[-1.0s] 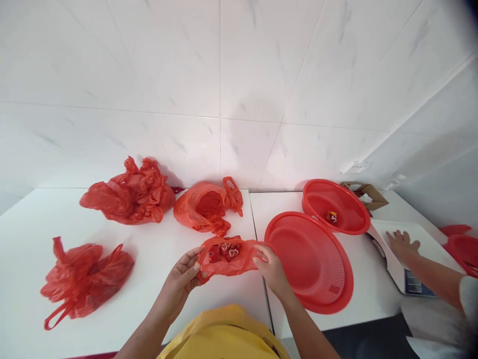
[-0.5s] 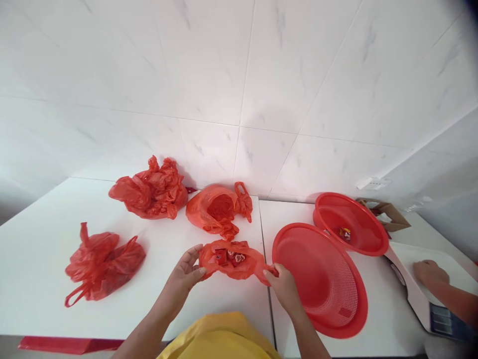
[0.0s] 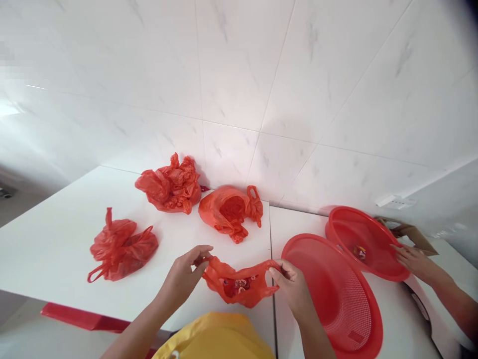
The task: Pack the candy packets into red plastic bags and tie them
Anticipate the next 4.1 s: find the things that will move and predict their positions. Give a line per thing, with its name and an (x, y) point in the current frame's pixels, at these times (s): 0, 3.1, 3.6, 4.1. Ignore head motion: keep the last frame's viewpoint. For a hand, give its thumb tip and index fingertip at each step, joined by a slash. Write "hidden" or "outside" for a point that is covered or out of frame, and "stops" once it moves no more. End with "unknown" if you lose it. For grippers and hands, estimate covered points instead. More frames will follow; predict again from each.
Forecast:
left hand: (205, 261)/(212, 249) (211, 312)/(216, 263) unknown

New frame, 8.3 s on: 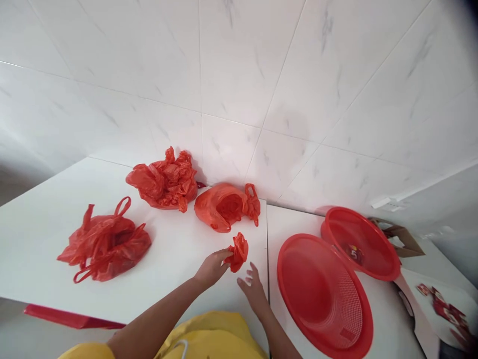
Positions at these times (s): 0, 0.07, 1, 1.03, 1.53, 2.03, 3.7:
red plastic bag: (238, 252) (238, 258) (241, 275) (242, 278) (206, 265) (235, 280) (230, 267)
red plastic colander: (361, 243) (361, 243) (361, 243) (361, 243) (361, 243) (361, 243) (375, 243)
left hand: (227, 264)/(237, 259) (225, 269)/(234, 268) (220, 268)/(222, 249) (217, 265)/(221, 251) (223, 268)/(229, 261) (212, 255)/(218, 243) (214, 256)/(217, 245)
right hand: (240, 280)/(248, 264) (239, 273)/(250, 257) (258, 265)/(251, 261) (259, 265)/(251, 261) (240, 268)/(235, 266) unknown

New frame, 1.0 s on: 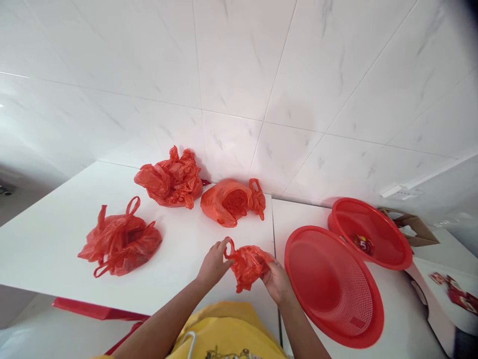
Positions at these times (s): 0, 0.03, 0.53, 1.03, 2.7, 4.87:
red plastic bag: (249, 266) (249, 269) (214, 257) (243, 270) (237, 259) (250, 276)
red plastic colander: (370, 233) (370, 233) (370, 233) (370, 233) (387, 232) (335, 309)
left hand: (228, 261)/(229, 243) (225, 258)/(228, 245) (231, 260)/(236, 254) (219, 248)/(225, 236) (221, 249)/(224, 239) (228, 255)/(231, 238)
right hand: (265, 256)/(257, 253) (266, 256)/(258, 253) (247, 259)/(242, 258) unknown

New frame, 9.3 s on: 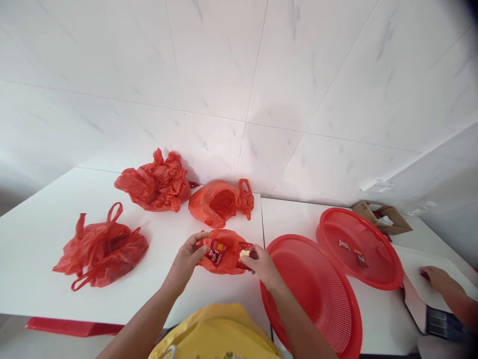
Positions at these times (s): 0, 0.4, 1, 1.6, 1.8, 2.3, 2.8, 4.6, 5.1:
red plastic bag: (224, 252) (222, 255) (220, 251) (233, 275) (228, 293) (228, 288) (228, 284) (227, 289) (173, 253)
red candy packet: (246, 254) (217, 248) hidden hidden hidden hidden hidden hidden hidden
left hand: (210, 245)/(210, 235) (203, 244)/(205, 235) (192, 239)/(198, 226) (206, 261)/(214, 263) (218, 274)/(229, 276) (223, 271)/(229, 275) (218, 263)/(220, 266) (219, 301)/(221, 290) (150, 265)/(164, 252)
right hand: (243, 258)/(245, 254) (239, 272)/(237, 263) (258, 251)/(263, 256) (249, 250)/(241, 257) (221, 275)/(222, 280) (233, 251)/(229, 268) (231, 264)/(226, 264) unknown

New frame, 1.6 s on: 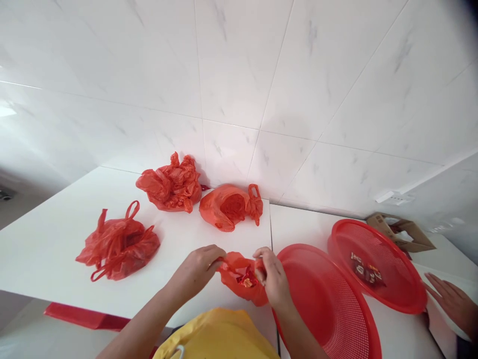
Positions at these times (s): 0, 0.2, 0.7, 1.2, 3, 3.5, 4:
red plastic bag: (243, 278) (238, 295) (238, 292) (237, 287) (235, 293) (185, 252) (125, 257)
left hand: (218, 261)/(226, 264) (229, 275)/(241, 278) (233, 274)/(239, 278) (228, 265)/(229, 268) (226, 305)/(228, 294) (163, 262)/(176, 250) (156, 258)/(154, 240)
right hand: (261, 254)/(253, 261) (233, 276)/(233, 282) (244, 254)/(239, 271) (242, 267)/(236, 267) unknown

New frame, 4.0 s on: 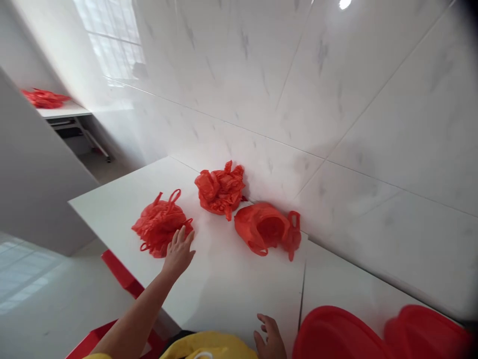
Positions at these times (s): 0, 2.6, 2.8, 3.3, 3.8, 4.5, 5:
red plastic bag: hidden hidden (285, 249) (289, 295) (304, 315) (263, 310) (257, 307)
red plastic bag: hidden hidden (283, 272) (271, 265) (275, 264) stops
left hand: (191, 250)/(194, 232) (246, 242)/(253, 223) (248, 233)/(257, 218) (252, 287)/(262, 278) (274, 308)/(279, 281) (234, 281)/(235, 282) (249, 287)/(246, 298)

